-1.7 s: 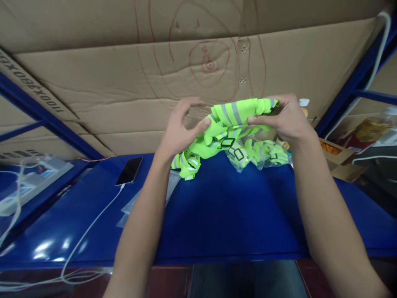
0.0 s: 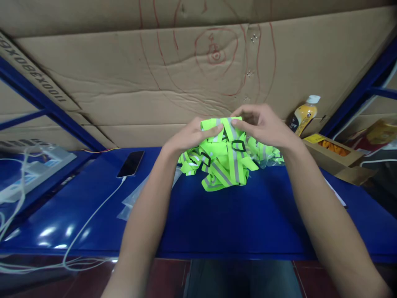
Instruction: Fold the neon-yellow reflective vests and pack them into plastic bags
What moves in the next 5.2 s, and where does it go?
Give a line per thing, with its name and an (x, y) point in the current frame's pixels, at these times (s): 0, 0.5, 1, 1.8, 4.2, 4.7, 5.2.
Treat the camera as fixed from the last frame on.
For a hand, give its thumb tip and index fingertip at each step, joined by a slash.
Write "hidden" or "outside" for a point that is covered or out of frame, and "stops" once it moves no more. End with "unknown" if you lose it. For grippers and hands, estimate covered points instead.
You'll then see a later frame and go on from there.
neon-yellow reflective strap vest: (223, 152) (230, 156) (228, 159) (231, 159) (223, 179) (225, 184) (223, 163)
left hand: (229, 126)/(218, 138) (229, 140)/(236, 127) (221, 119)/(209, 132) (231, 135)/(232, 126) (60, 119)/(93, 123) (120, 138)/(122, 133) (52, 119)/(63, 124)
right hand: (225, 125)/(231, 124) (231, 115)/(235, 120) (225, 132)/(232, 132) (230, 108)/(236, 120) unknown

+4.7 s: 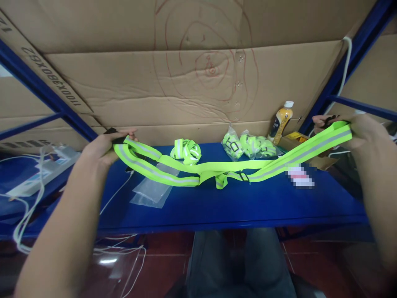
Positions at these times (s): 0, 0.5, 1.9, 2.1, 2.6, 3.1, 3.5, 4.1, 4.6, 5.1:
neon-yellow reflective strap vest: (220, 171) (218, 153) (221, 158) (221, 158) (224, 157) (229, 151) (226, 150) (224, 144) (227, 145) (224, 142)
left hand: (135, 135)/(136, 131) (84, 120)/(90, 124) (217, 127)/(216, 121) (215, 129)/(214, 123) (215, 130)/(214, 126) (217, 128)/(219, 117) (221, 125)/(218, 124) (226, 109)/(217, 123) (233, 121)/(229, 125) (225, 119)/(219, 121)
right hand: (331, 119)/(314, 121) (367, 100)/(359, 89) (233, 122)/(229, 112) (238, 120)/(234, 111) (236, 132)/(227, 114) (228, 126)/(229, 122) (236, 124)/(235, 121) (233, 113)/(221, 115) (229, 131)/(242, 132) (231, 124)/(221, 116)

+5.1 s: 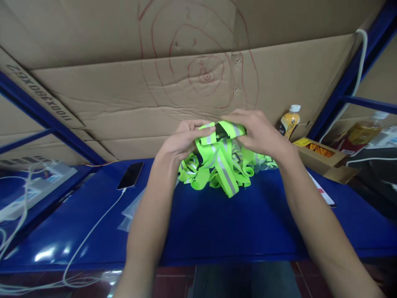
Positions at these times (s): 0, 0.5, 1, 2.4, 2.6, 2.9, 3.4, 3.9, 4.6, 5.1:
neon-yellow reflective strap vest: (222, 157) (224, 159) (217, 157) (218, 146) (215, 148) (217, 154) (217, 148) (216, 148) (220, 141) (218, 139)
left hand: (222, 132)/(215, 133) (232, 138)/(225, 139) (222, 138)/(216, 132) (224, 135)/(223, 133) (218, 130)/(214, 141) (219, 136)/(215, 136) (225, 152)/(223, 137) (216, 128)/(212, 135) (221, 122)/(223, 129) (219, 147)/(219, 131)
right hand: (229, 136)/(218, 127) (227, 146)/(243, 146) (224, 144)/(213, 130) (231, 142)/(230, 144) (232, 139)/(216, 130) (230, 138)/(213, 126) (223, 153)/(231, 151) (231, 139)/(212, 128) (225, 144)/(231, 144) (224, 149)/(218, 130)

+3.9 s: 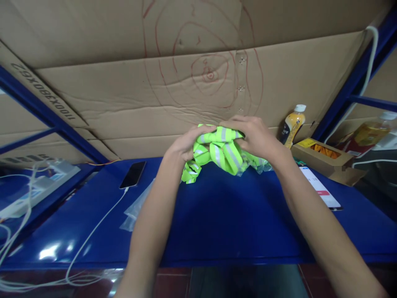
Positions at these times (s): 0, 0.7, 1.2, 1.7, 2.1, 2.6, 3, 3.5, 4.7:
neon-yellow reflective strap vest: (220, 148) (223, 141) (222, 138) (221, 140) (219, 133) (229, 169) (226, 172) (230, 180) (234, 190)
left hand: (220, 127)/(216, 134) (226, 122)/(227, 129) (223, 147)/(222, 130) (214, 128)/(222, 136) (218, 135)/(218, 126) (233, 182)/(232, 159) (228, 175)/(224, 166) (233, 186)/(227, 163) (233, 179)/(242, 182)
right hand: (235, 139)/(216, 128) (229, 144)/(235, 144) (228, 149)/(222, 129) (229, 140)/(228, 134) (225, 138)/(219, 120) (230, 180)/(235, 171) (227, 188)/(229, 154) (232, 166)/(240, 176) (242, 167)/(244, 176)

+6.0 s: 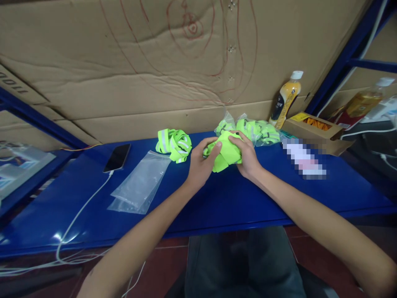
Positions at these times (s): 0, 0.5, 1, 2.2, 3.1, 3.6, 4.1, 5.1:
neon-yellow reflective strap vest: (225, 151) (224, 153) (220, 148) (212, 147) (236, 162) (222, 148) (214, 149) (222, 155)
left hand: (223, 145)/(221, 141) (228, 147)/(224, 144) (217, 146)/(218, 143) (214, 141)/(214, 148) (232, 178)/(232, 160) (220, 156)/(216, 145) (215, 143)/(205, 149) (223, 164)/(214, 142)
right hand: (227, 136)/(231, 136) (233, 136)/(222, 129) (216, 162)/(216, 158) (210, 166)/(204, 138) (244, 131)/(226, 145) (243, 118)/(220, 132) (213, 159)/(211, 135) (225, 168)/(217, 147)

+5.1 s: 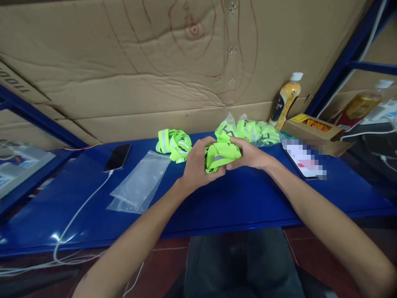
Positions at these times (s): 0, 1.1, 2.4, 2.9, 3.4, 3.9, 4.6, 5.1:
neon-yellow reflective strap vest: (221, 155) (221, 151) (216, 170) (222, 175) (225, 168) (238, 171) (233, 165) (226, 165)
left hand: (223, 164)/(214, 141) (222, 162)/(214, 145) (222, 142)/(223, 162) (223, 143)/(233, 155) (248, 179)/(236, 178) (245, 180)/(234, 181) (242, 175)/(235, 171) (236, 174)/(226, 173)
right hand: (225, 168)/(216, 147) (225, 150)/(222, 147) unknown

